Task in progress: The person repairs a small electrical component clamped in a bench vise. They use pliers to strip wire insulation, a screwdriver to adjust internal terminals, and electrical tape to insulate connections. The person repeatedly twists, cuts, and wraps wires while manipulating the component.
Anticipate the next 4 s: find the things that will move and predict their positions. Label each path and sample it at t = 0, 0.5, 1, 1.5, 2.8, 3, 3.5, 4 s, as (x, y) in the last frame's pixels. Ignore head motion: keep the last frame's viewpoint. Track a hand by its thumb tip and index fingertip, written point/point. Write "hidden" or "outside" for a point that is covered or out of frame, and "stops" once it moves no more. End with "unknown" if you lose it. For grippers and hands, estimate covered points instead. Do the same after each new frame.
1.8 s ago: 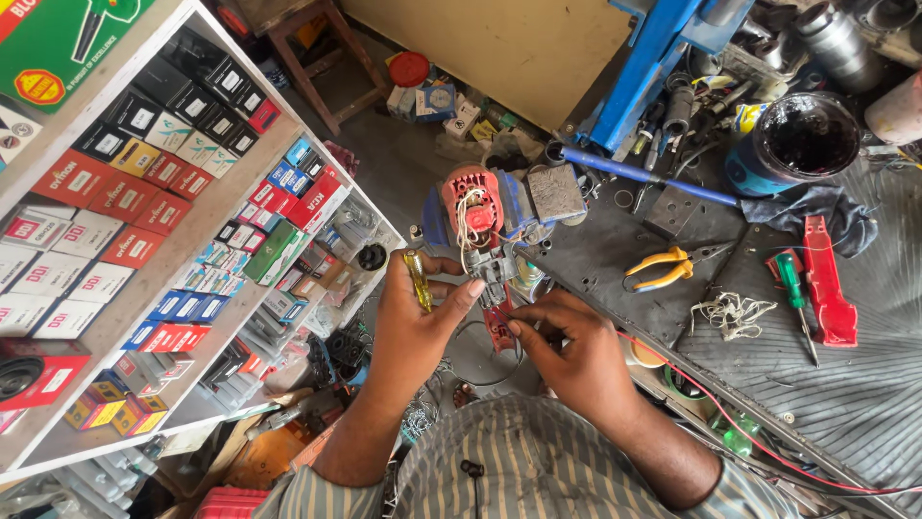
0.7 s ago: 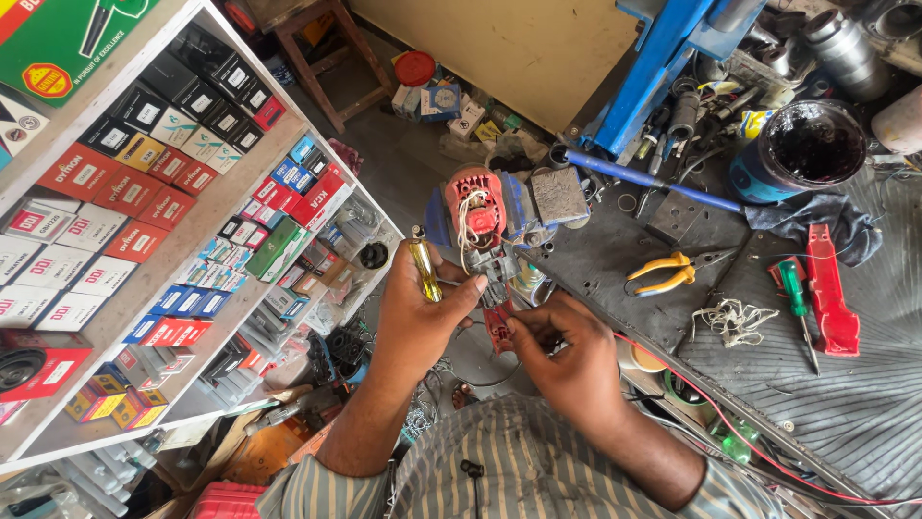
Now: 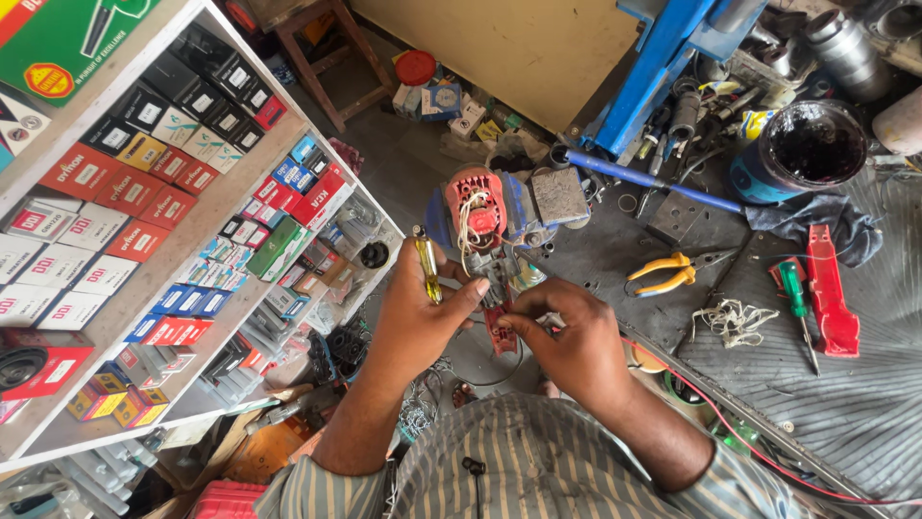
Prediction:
yellow tester screwdriver: (428, 270) (427, 274) (430, 273) (432, 270) (419, 254) (445, 307) (479, 325) (517, 301)
red and black lead wire: (638, 347) (666, 369) (662, 366) (641, 347) (571, 355) (569, 361) stops
left hand: (479, 283)/(443, 263) (482, 283)/(443, 264) (482, 284)/(446, 265) (485, 285)/(453, 260) (435, 275)/(415, 213) (456, 322)/(424, 266) (487, 337)/(467, 316) (493, 322)/(504, 298)
right hand: (504, 320)/(516, 305) (525, 339)/(532, 321) (517, 336)/(520, 322) (509, 330)/(511, 315) (513, 329)/(482, 275) (515, 326)/(486, 284) (513, 328)/(484, 292) (516, 325)/(486, 293)

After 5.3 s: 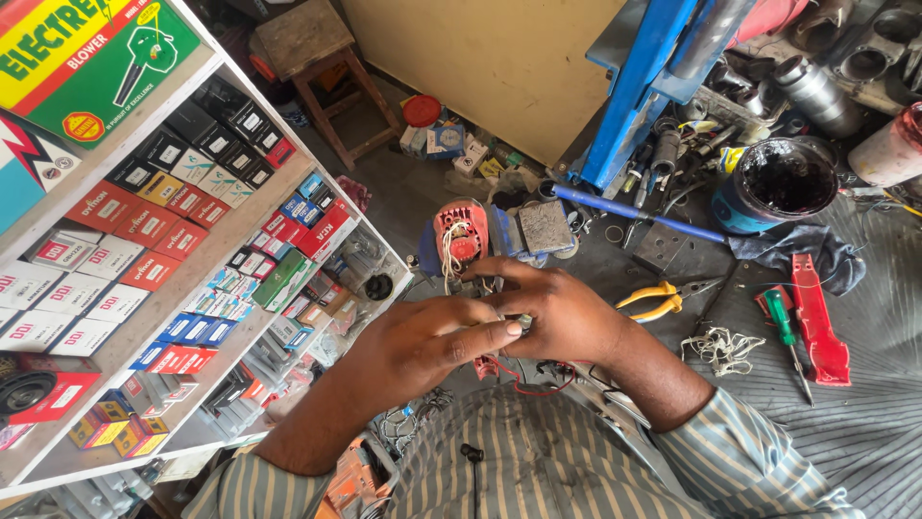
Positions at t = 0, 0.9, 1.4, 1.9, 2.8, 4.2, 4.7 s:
yellow tester screwdriver: (516, 323) hidden hidden hidden hidden hidden (482, 274)
red and black lead wire: (542, 391) (551, 390) (570, 367) (588, 365) (576, 361) stops
left hand: (486, 353)/(516, 327) (499, 372)/(522, 355) (484, 354)/(518, 344) (489, 349)/(515, 324) (496, 318)/(524, 300) (504, 318)/(529, 295) (482, 314)/(497, 281)
right hand: (496, 349)/(476, 314) (507, 353)/(483, 313) (503, 357)/(494, 311) (494, 340)/(474, 294) (504, 312)/(484, 273) (501, 307)/(479, 271) (493, 309)/(476, 280)

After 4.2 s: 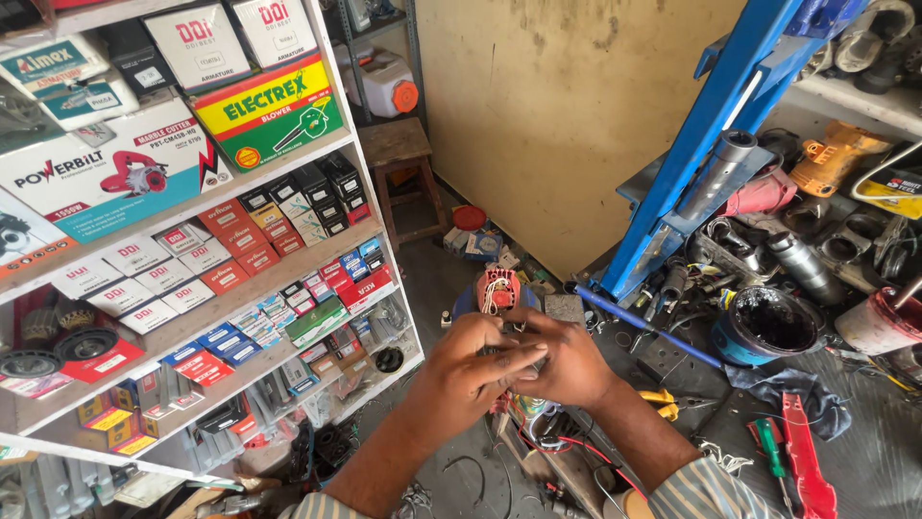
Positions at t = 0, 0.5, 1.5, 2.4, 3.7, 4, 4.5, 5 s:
yellow tester screwdriver: hidden (507, 330) hidden hidden hidden hidden (427, 340) (439, 381)
red and black lead wire: (576, 443) (572, 443) (565, 447) (568, 448) (566, 448) (567, 448) (568, 447) (552, 434)
left hand: (517, 373)/(544, 349) (499, 368)/(520, 335) (507, 384)/(517, 348) (501, 394)/(516, 388) (498, 392)/(513, 402) (491, 403)/(497, 413) (427, 330)/(450, 333) (471, 370)/(465, 356)
right hand: (513, 377)/(501, 339) (505, 377)/(497, 346) (497, 393)/(492, 348) (498, 390)/(492, 355) (498, 390)/(486, 356) (495, 391)/(485, 356) (494, 393)/(490, 355) (551, 399)/(556, 386)

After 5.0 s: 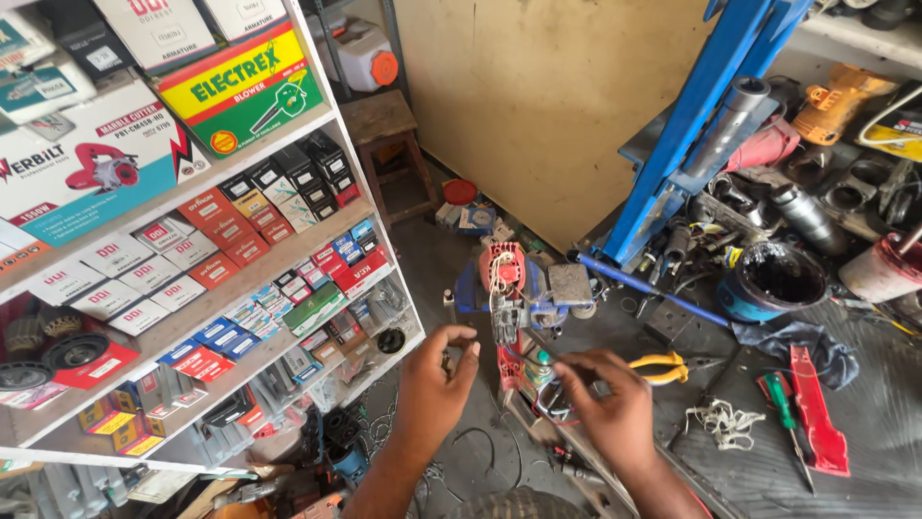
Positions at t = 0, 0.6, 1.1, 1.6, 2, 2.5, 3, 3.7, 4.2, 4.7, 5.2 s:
yellow tester screwdriver: (445, 360) hidden hidden hidden (671, 365) stops
yellow-handled pliers: (671, 368) (671, 368) (653, 369) (748, 342) (822, 379) (540, 411) (369, 394) (449, 373) (465, 360) (472, 362) (480, 374)
red and black lead wire: (562, 404) (568, 411) (574, 409) (560, 415) (560, 415) (603, 421) (528, 397) (523, 382) (515, 378) (516, 376) (604, 420)
left hand: (477, 348)/(470, 334) (509, 380)/(514, 357) (522, 398)/(522, 379) (675, 429)/(678, 417) (751, 351)/(750, 397) (583, 435)/(564, 389) (411, 394)/(413, 367) (469, 383)/(453, 352) (469, 383)/(455, 323) (466, 385)/(461, 343) (491, 397)/(490, 378)
right hand: (560, 370)/(564, 357) (542, 394)/(544, 384) (619, 380)/(630, 342) (730, 354)/(751, 323) (805, 396)/(870, 387) (623, 435)/(622, 417) (548, 401)/(517, 377) (519, 379)/(508, 350) (507, 371)/(500, 356) (502, 372)/(500, 364) (481, 391)/(509, 369)

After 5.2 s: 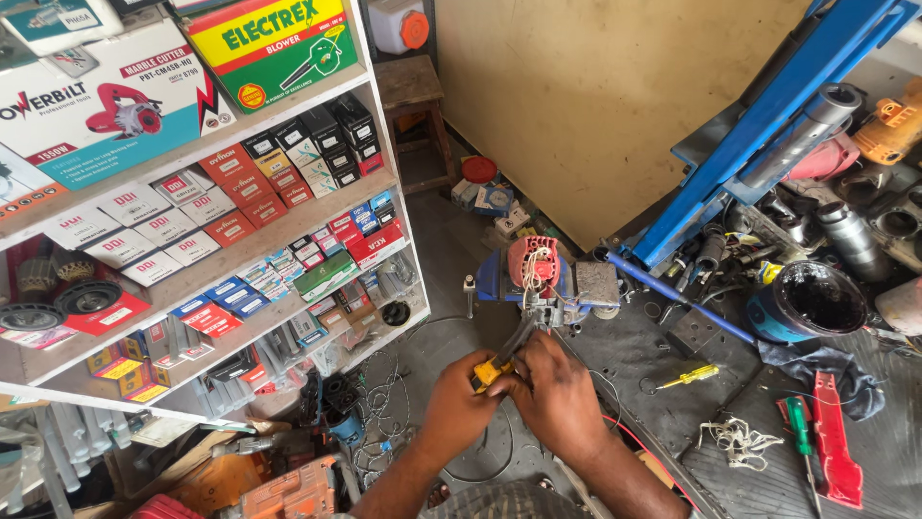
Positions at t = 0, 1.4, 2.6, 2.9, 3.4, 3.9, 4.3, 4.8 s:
yellow-handled pliers: (497, 366) (658, 432) (763, 416) stops
red and black lead wire: (617, 425) (585, 414) (536, 425) (541, 422) (542, 421) (593, 419) (590, 417) (586, 418)
left hand: (500, 386)/(501, 367) (538, 395)/(515, 383) (526, 289)/(517, 258) (534, 285)/(520, 253) (537, 319)/(514, 308) (547, 353)/(545, 339) (540, 329)/(531, 308) (562, 331)/(557, 317)
right hand: (492, 381)/(524, 363) (645, 404)/(633, 408) (539, 355)/(529, 344) (530, 363)/(511, 354) (532, 360)/(528, 357) (568, 308)/(564, 279) (572, 326)/(568, 309) (575, 335)/(582, 318)

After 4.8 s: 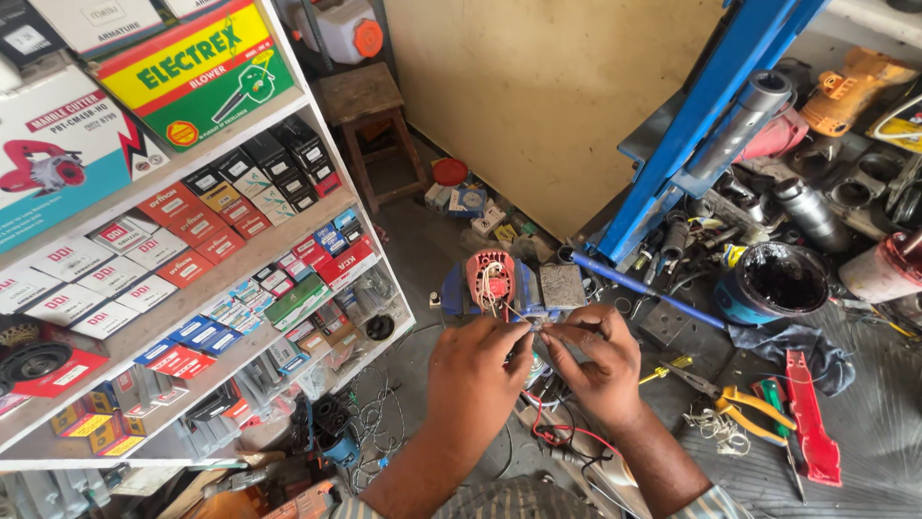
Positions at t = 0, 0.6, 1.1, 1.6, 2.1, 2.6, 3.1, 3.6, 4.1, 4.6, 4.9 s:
red and black lead wire: (562, 428) (562, 431) (561, 431) (557, 424) (566, 423) (546, 423) (543, 422) (539, 422) (551, 419) stops
right hand: (547, 341)/(551, 325) (549, 337)/(553, 322) (538, 343)/(544, 330) (535, 359)/(530, 352) (547, 352)/(535, 333) (539, 352)/(536, 339) (542, 352)/(546, 333) (530, 359)/(526, 347) (541, 348)/(539, 334) (538, 351)/(530, 345) (557, 347)/(554, 332)

